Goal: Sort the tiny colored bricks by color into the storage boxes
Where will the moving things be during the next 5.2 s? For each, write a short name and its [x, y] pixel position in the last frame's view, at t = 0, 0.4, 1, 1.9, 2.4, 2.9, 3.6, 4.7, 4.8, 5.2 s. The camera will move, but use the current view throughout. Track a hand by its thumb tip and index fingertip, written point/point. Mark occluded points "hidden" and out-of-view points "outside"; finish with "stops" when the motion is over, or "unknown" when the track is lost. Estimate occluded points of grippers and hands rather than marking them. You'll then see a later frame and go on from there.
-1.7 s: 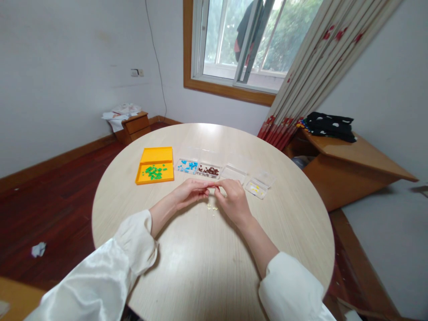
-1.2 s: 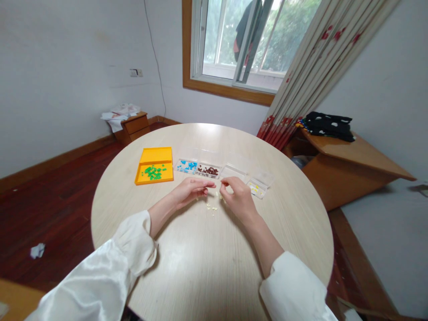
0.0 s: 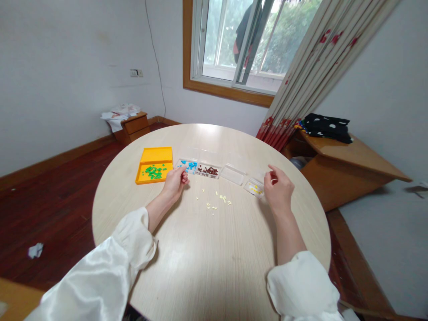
bunch of tiny pale yellow bricks: [226, 201] [226, 201] [223, 199] [223, 198] [223, 197] [224, 197] [226, 192] hidden hidden hidden
left hand: [188, 166]/[183, 174] [193, 178]/[194, 177] [195, 185]/[198, 188] [196, 186]/[198, 189] [195, 186]/[197, 189] [195, 186]/[197, 189] [195, 186]/[197, 189] [196, 185]/[198, 189] [196, 186]/[198, 189] [198, 189]/[200, 191]
right hand: [267, 174]/[264, 166] [224, 204]/[221, 194] [227, 200]/[222, 201] [228, 199]/[222, 201] [225, 197]/[219, 197] [228, 198]/[223, 200] [228, 193]/[224, 193] [225, 187]/[216, 184] [223, 189]/[215, 187] [215, 198]/[208, 197]

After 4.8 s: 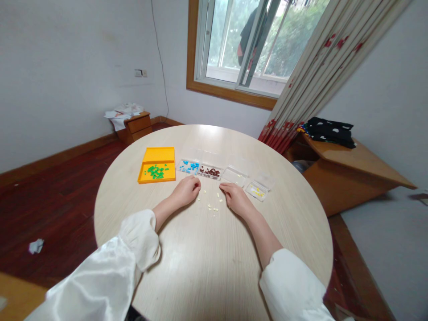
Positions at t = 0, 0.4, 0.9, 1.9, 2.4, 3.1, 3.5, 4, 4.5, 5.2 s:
bunch of tiny pale yellow bricks: [219, 197] [217, 197] [218, 198] [218, 198] [245, 175] hidden hidden hidden hidden hidden
bunch of tiny pale yellow bricks: hidden hidden hidden hidden [230, 208] [230, 208] [230, 208] [228, 202] [228, 197] [223, 200]
right hand: [225, 191]/[216, 189] [216, 200]/[210, 198] [224, 200]/[216, 202] [222, 198]/[215, 200] [245, 176]/[241, 174] [234, 188]/[226, 186] [233, 213]/[226, 208] [230, 203]/[226, 203] [229, 197]/[225, 200] [225, 200]/[220, 204]

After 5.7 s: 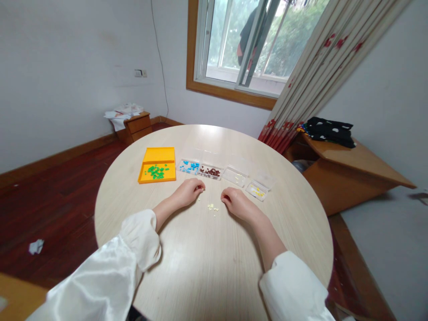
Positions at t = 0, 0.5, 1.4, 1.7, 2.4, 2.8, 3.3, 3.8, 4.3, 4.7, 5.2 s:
bunch of tiny pale yellow bricks: [214, 208] [214, 208] [214, 208] [214, 208] [213, 205] [229, 184] hidden hidden hidden hidden hidden
bunch of tiny pale yellow bricks: hidden hidden hidden hidden [209, 208] [209, 208] [209, 208] [209, 208] [209, 208] [210, 206] [230, 182]
right hand: [224, 199]/[221, 203] [227, 190]/[224, 194] [223, 199]/[217, 195] [215, 214]/[209, 208] [218, 207]/[210, 208] [229, 185]/[226, 182] [245, 175]/[242, 168] [212, 210]/[208, 203] [210, 210]/[205, 210] [214, 207]/[208, 210] [231, 183]/[228, 183]

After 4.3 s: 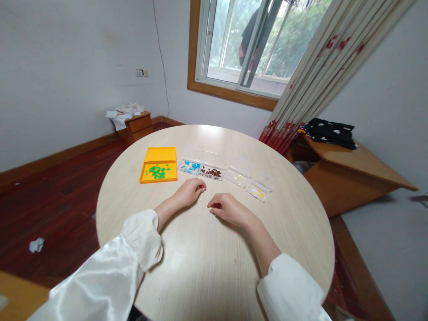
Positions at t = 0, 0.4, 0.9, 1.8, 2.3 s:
bunch of tiny pale yellow bricks: [211, 209] [211, 207] [231, 182] hidden hidden
right hand: [211, 210]/[206, 210] [216, 208]/[209, 211] [233, 183]/[229, 184] [217, 215]/[213, 218] [200, 202]/[196, 206]

